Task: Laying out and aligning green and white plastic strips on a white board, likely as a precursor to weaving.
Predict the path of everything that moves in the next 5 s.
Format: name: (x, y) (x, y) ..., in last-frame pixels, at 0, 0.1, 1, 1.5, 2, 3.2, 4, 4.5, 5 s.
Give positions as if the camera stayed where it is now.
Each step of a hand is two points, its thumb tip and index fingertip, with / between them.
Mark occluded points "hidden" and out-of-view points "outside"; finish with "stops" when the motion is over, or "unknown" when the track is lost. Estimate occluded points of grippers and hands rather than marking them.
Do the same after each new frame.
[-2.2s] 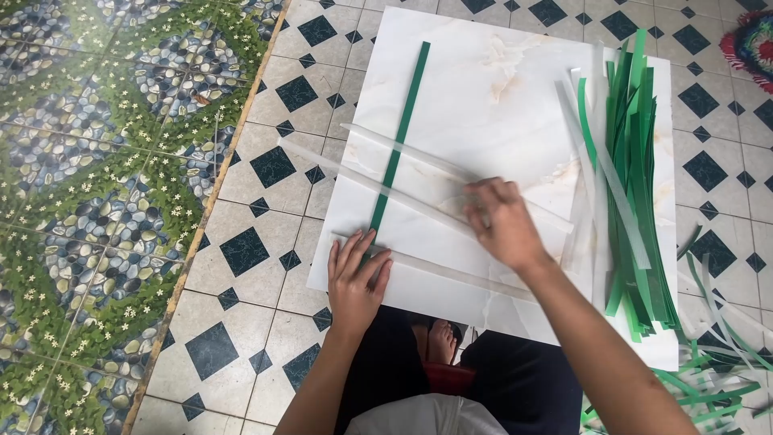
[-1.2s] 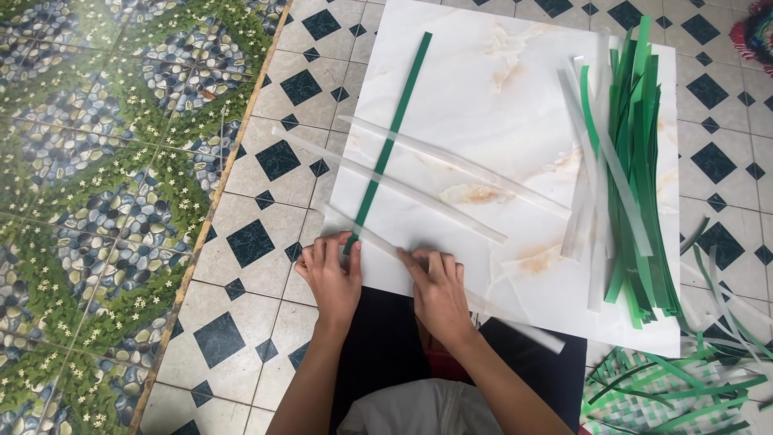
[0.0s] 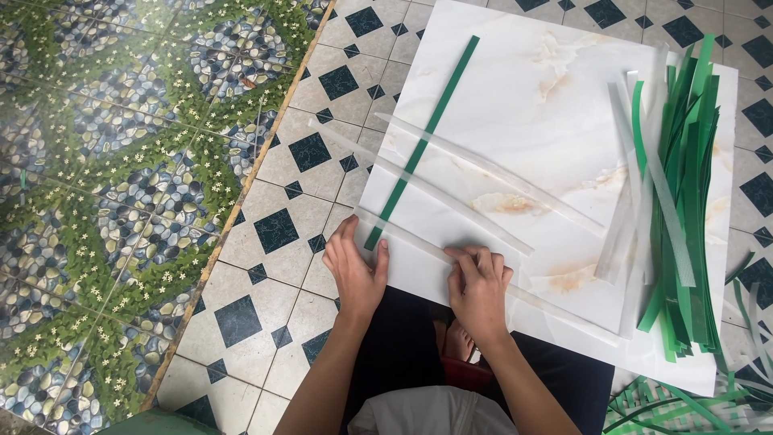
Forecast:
translucent white plastic strip: (420, 184) (420, 184) (420, 184) (420, 172) (543, 257) (481, 260) stops
left hand: (383, 243)/(360, 221) (394, 245)/(383, 229) (400, 246)/(397, 229) (399, 244)/(397, 229) (399, 242)/(397, 227) (397, 243)/(395, 226) (399, 244)/(396, 226) (401, 243)/(396, 224) (400, 232)/(396, 226)
right hand: (458, 270)/(446, 258) (460, 269)/(448, 257) (469, 245)/(460, 227) (504, 239)/(506, 232) (673, 299)/(672, 311) (499, 297)/(511, 269) (466, 313)/(489, 275) (473, 307)/(487, 275) (481, 305)/(481, 277)

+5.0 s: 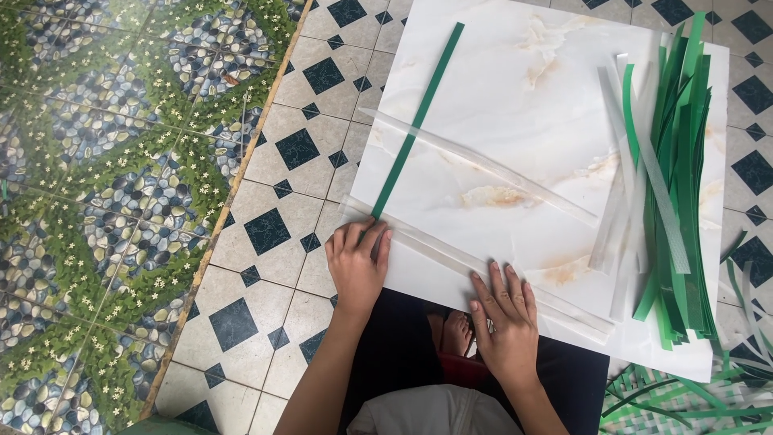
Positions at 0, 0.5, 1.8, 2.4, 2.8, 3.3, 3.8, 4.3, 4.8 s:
translucent white plastic strip: (469, 274) (473, 270) (473, 273) (473, 273) (475, 277) (474, 279) (473, 280) (480, 287) (489, 284)
translucent white plastic strip: (473, 263) (474, 261) (475, 262) (475, 262) (477, 266) (475, 267) (475, 269) (484, 276) (494, 273)
translucent white plastic strip: (481, 161) (481, 161) (455, 208) (464, 233) (470, 240) (471, 244) (473, 246) (486, 257) (496, 258)
dark green plastic strip: (413, 133) (413, 133) (413, 133) (413, 133) (413, 133) (413, 133) (413, 133) (421, 135) (430, 134)
left hand: (389, 232)/(385, 225) (390, 230)/(394, 222) (389, 232)/(392, 226) (389, 233)/(393, 227) (390, 233)/(392, 227) (389, 231)/(393, 225) (390, 230)/(383, 212) (400, 238)/(403, 219) (409, 236)/(413, 218)
right hand: (474, 303)/(473, 274) (489, 294)/(484, 272) (462, 217)/(459, 207) (431, 259)/(430, 231) (437, 266)/(437, 237) (450, 259)/(438, 236) (445, 264)/(432, 241) (455, 273)/(445, 251) (466, 270)/(457, 246)

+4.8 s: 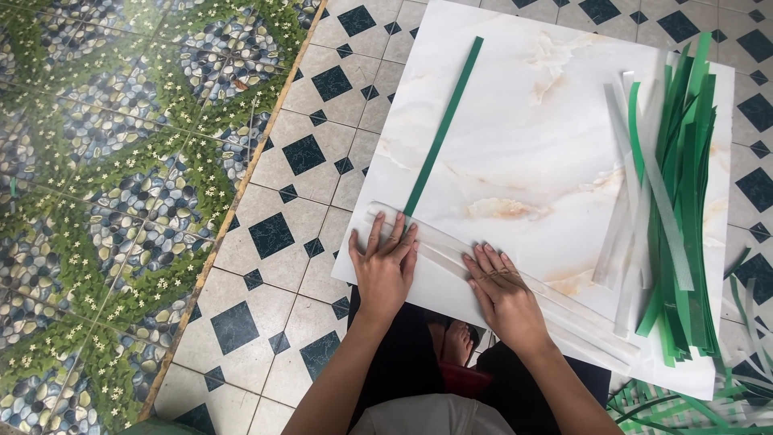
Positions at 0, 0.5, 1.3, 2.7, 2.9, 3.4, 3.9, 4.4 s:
left hand: (414, 245)/(419, 227) (414, 246)/(419, 227) (406, 245)/(412, 214) (401, 248)/(403, 243) (400, 248)/(402, 244) (399, 248)/(416, 237) stops
right hand: (470, 280)/(461, 257) (471, 280)/(462, 256) (470, 283)/(462, 258) (468, 283)/(456, 258) (469, 284)/(457, 255) (471, 285)/(456, 262) (665, 262)/(670, 250) (667, 277)/(693, 261)

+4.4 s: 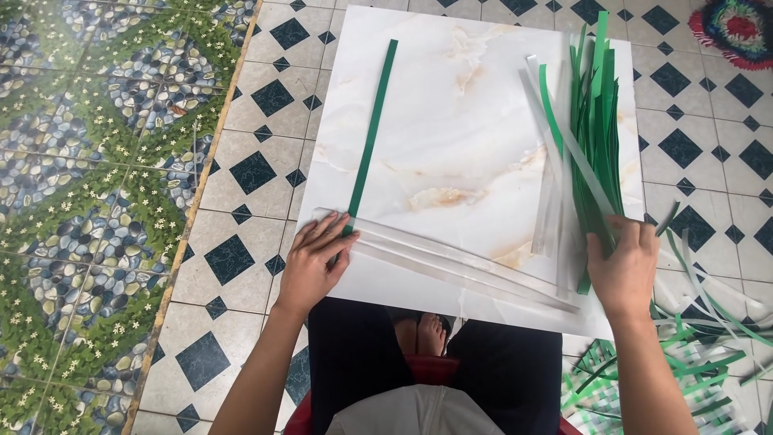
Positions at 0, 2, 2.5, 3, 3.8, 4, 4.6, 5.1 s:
long green plastic strip: hidden hidden (713, 263) (620, 269) (582, 205) (527, 149) (398, 318) (350, 369)
left hand: (345, 246)/(359, 234) (345, 248)/(361, 236) (344, 247)/(357, 236) (347, 246)/(354, 231) (417, 316)/(427, 289) (418, 341)/(412, 356) (306, 321)/(313, 307) (344, 236)/(353, 230)

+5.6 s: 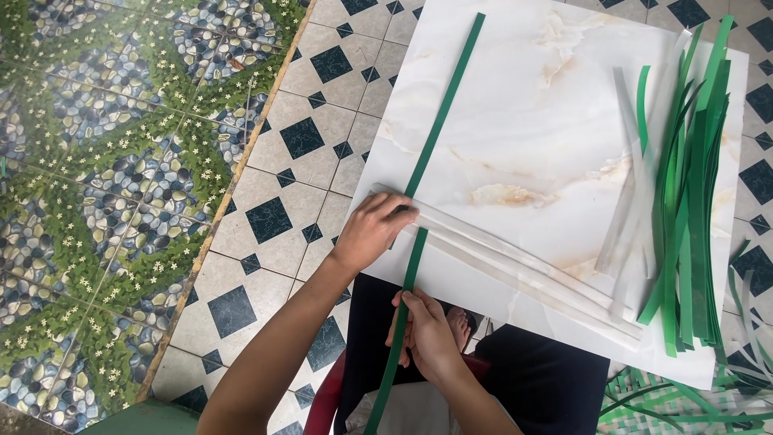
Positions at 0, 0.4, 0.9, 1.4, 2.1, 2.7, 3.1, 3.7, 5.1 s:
long green plastic strip: (394, 356) (390, 357) (393, 348) (388, 328) (408, 300) (404, 300) (410, 277) (436, 225) (469, 131)
right hand: (406, 293)/(393, 306) (411, 290)/(395, 300) (415, 283)/(400, 293) (404, 296)/(392, 285) (405, 268)/(430, 233) (385, 317)/(396, 289) (400, 294)/(410, 271) (405, 303)/(409, 269) (424, 264)/(449, 209)

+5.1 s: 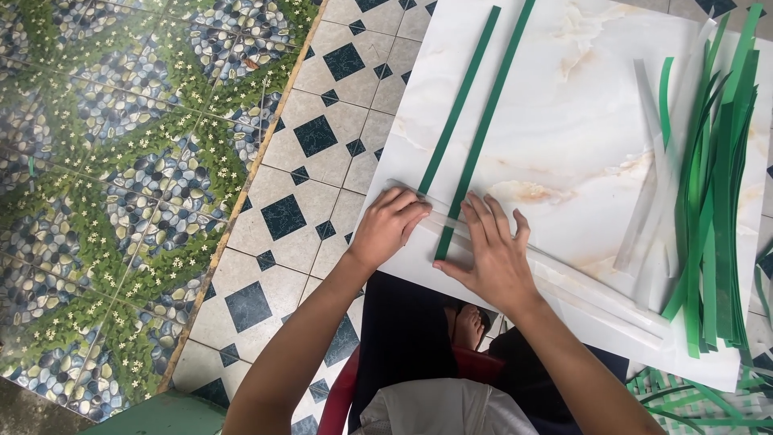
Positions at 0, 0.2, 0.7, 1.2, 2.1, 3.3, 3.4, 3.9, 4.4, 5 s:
dark green plastic strip: (449, 126) (449, 126) (449, 126) (448, 123) (448, 122) (446, 123) (447, 121) (447, 119) (427, 115) (427, 115)
long green plastic strip: (483, 127) (482, 124) (462, 121) (466, 116) (479, 106) (487, 98) (486, 99) (480, 97) (439, 91) (435, 92)
left hand: (427, 212)/(425, 215) (427, 212)/(425, 215) (426, 211)/(428, 211) (403, 205)/(428, 186) (404, 215)/(415, 196) (422, 239)/(402, 234) (422, 244)/(404, 239) (421, 239)/(409, 243) stops
right hand: (437, 261)/(462, 206) (431, 262)/(456, 193) (414, 258)/(447, 179) (411, 252)/(441, 178) (430, 235)/(443, 193) (438, 237)/(433, 214) (439, 236)/(434, 212) (437, 236)/(432, 208) stops

